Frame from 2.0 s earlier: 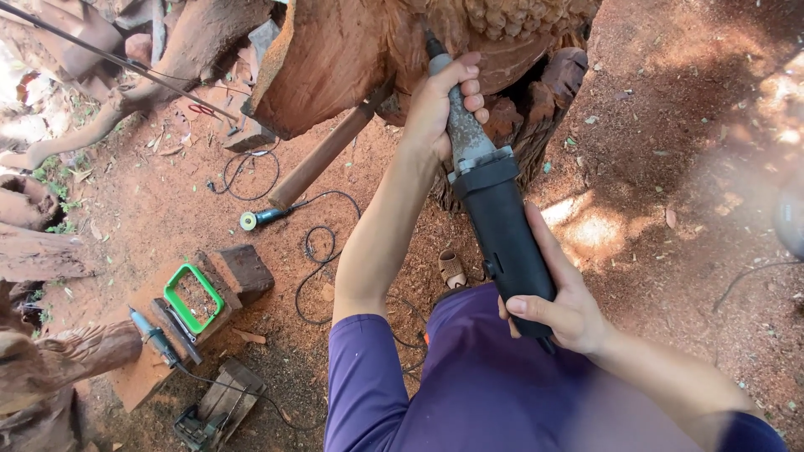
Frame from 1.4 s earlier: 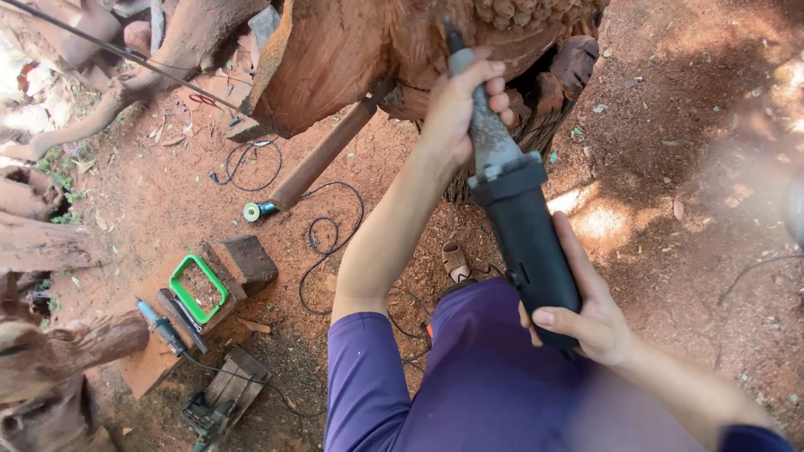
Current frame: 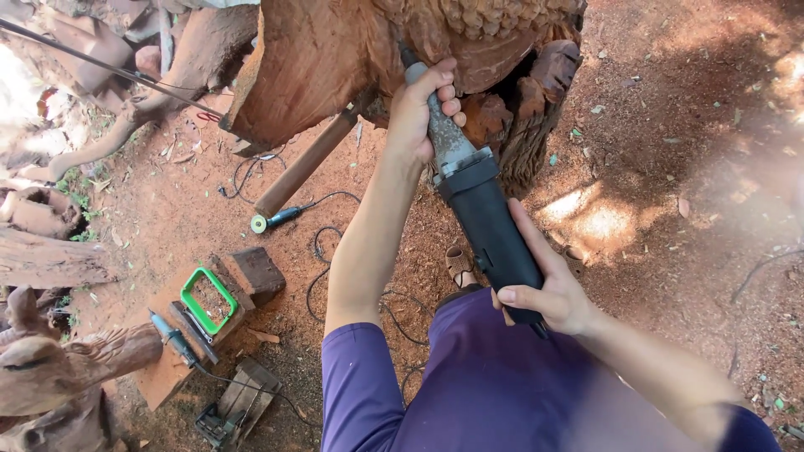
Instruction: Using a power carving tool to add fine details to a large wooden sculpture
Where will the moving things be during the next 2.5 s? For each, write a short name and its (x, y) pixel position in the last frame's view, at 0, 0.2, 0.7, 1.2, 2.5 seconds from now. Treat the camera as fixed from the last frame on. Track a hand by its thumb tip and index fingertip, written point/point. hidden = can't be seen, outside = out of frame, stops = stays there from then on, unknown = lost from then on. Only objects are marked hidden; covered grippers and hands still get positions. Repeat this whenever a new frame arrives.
black and grey electric die grinder: (471, 191) (477, 204) (449, 195) (432, 193) (424, 195)
left hand: (451, 75)/(455, 62) (463, 89)/(464, 72) (457, 74)/(455, 64) (447, 78)/(460, 60) (445, 82)/(462, 60)
right hand: (500, 292)/(513, 200) (500, 311)/(517, 218) (452, 302)/(490, 217) (421, 299)/(467, 220) (401, 305)/(455, 223)

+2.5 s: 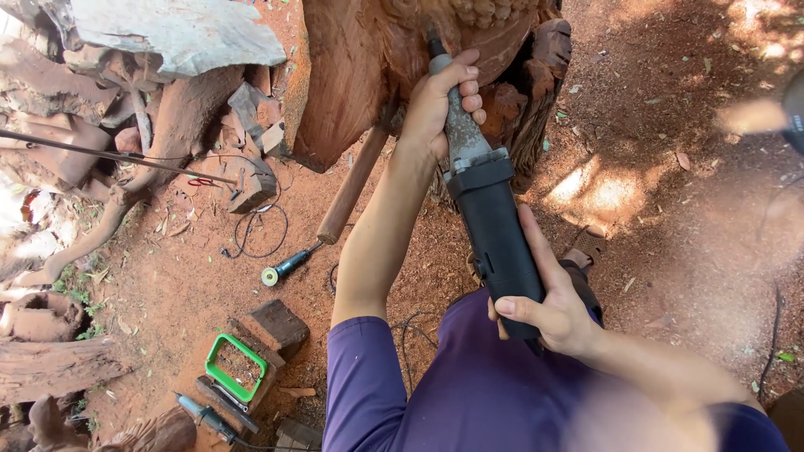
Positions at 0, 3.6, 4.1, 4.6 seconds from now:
black and grey electric die grinder: (481, 186) outside (642, 23) (639, 33)
left hand: (475, 71)/(480, 50) outside outside outside

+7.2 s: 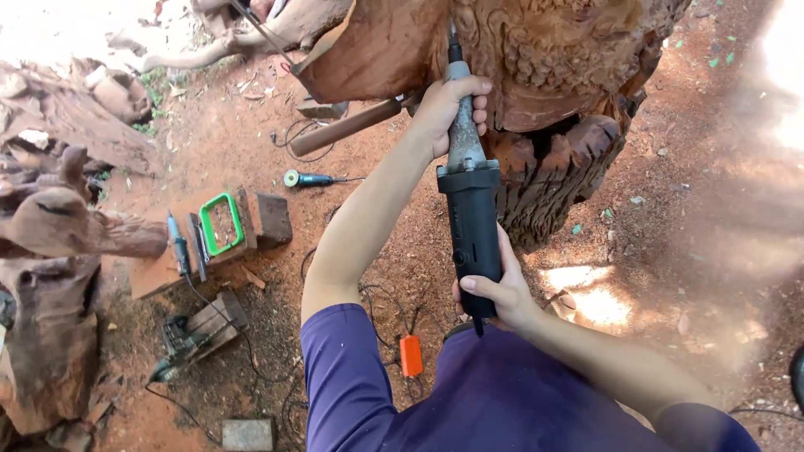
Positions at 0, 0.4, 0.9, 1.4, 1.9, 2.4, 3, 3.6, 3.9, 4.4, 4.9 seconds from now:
black and grey electric die grinder: (470, 188) (454, 183) (452, 189) (457, 191) (466, 189) (475, 189) (489, 187) (509, 201) (493, 201) (468, 192) (462, 190)
left hand: (492, 87)/(486, 89) (480, 88)/(487, 85) (478, 92)/(489, 85) (483, 94)/(493, 86) (489, 93)/(499, 85) (496, 91)/(504, 83) (504, 88)/(512, 79) (517, 105)/(523, 97) (500, 104)/(501, 91) (495, 94)/(492, 88) (495, 96)/(486, 99)
right hand: (461, 280)/(480, 216) (438, 271)/(464, 211) (434, 280)/(458, 222) (441, 284)/(459, 228) (456, 281)/(468, 226) (468, 280)/(479, 227) (489, 277)/(495, 225) (521, 294)/(524, 231) (501, 293)/(512, 226) (454, 283)/(479, 224) (440, 280)/(469, 223)

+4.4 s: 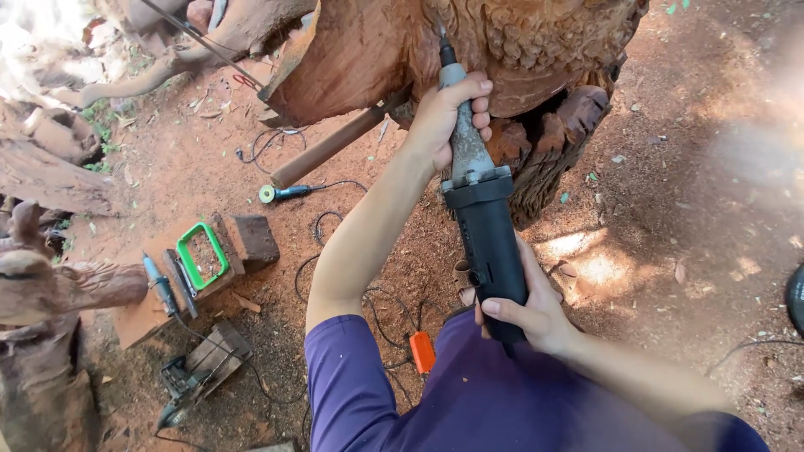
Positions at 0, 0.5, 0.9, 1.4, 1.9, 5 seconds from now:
black and grey electric die grinder: (480, 198) (474, 198) (469, 202) (457, 204) (451, 201) (670, 167)
left hand: (492, 87)/(485, 79) (493, 88)/(483, 93) (488, 95)/(486, 74) (481, 98)/(488, 77) (476, 97)/(487, 77) (561, 62)/(559, 81)
right hand: (485, 304)/(495, 230) (471, 304)/(486, 231) (459, 307)/(480, 235) (441, 305)/(468, 235) (427, 305)/(463, 233) (746, 272)/(779, 186)

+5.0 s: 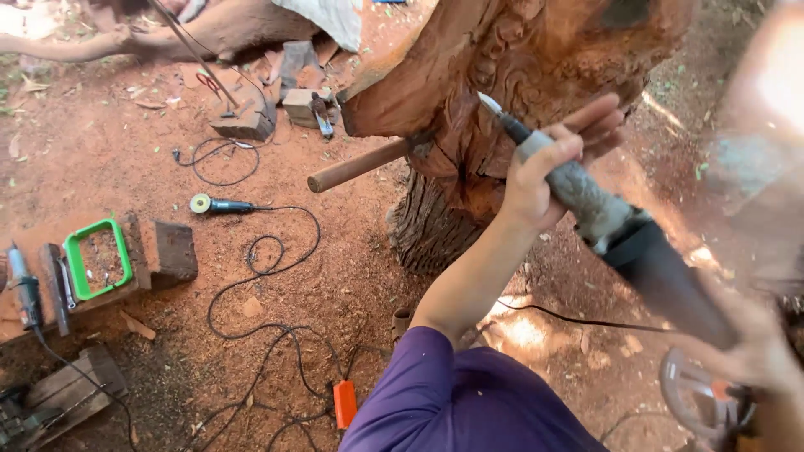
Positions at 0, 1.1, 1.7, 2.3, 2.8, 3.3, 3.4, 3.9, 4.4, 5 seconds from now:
black and grey electric die grinder: (632, 245) (664, 184) (643, 179) (641, 183) (656, 179) (650, 166) (642, 185) (546, 231) (525, 228) (509, 232)
left hand: (585, 144)/(580, 158) (567, 96)/(565, 115) (554, 97)/(553, 115) (556, 98)/(555, 116) (559, 92)/(560, 110) (556, 87)/(556, 105) (567, 93)/(561, 111) (541, 118)/(528, 123) (534, 116)/(518, 119) (521, 123)/(525, 116)
right hand: (667, 341)/(691, 275) (766, 301)/(769, 225) (749, 294)/(747, 215) (738, 295)/(740, 224) (752, 284)/(758, 213) unknown

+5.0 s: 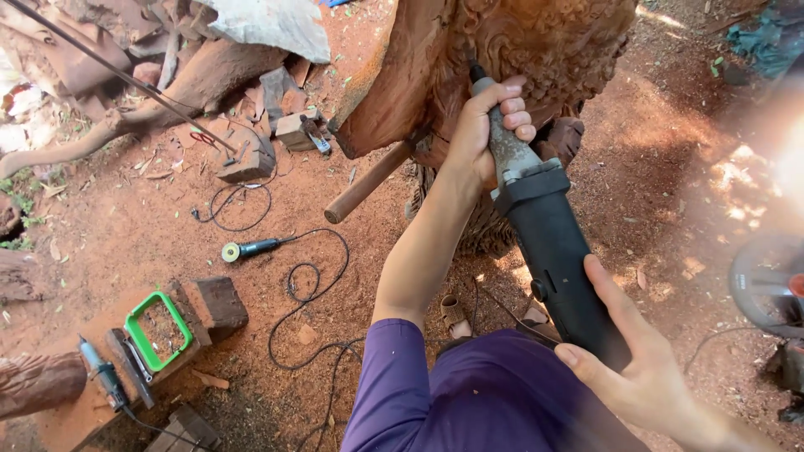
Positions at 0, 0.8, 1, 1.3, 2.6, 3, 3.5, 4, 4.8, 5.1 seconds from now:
black and grey electric die grinder: (536, 205) (661, 166) (646, 153) (632, 150) (685, 245) (694, 255) (632, 206) (637, 117) (634, 132) (633, 134)
left hand: (518, 89)/(518, 80) (567, 66)/(567, 89) (552, 69)/(551, 88) (546, 64)/(537, 83) (639, 175)/(642, 168) (638, 190)/(637, 184) (576, 147)/(573, 151) (563, 64)/(563, 72) (563, 70)/(554, 82) (564, 69)/(554, 81)
right hand: (567, 347)/(593, 261) (771, 280)/(774, 211) (753, 267)/(759, 201) (728, 266)/(733, 196) (783, 320)/(714, 254) (798, 312)/(713, 253) (711, 257)/(677, 207) (736, 165)/(724, 117) (731, 194)/(721, 141) (730, 199)/(721, 145)

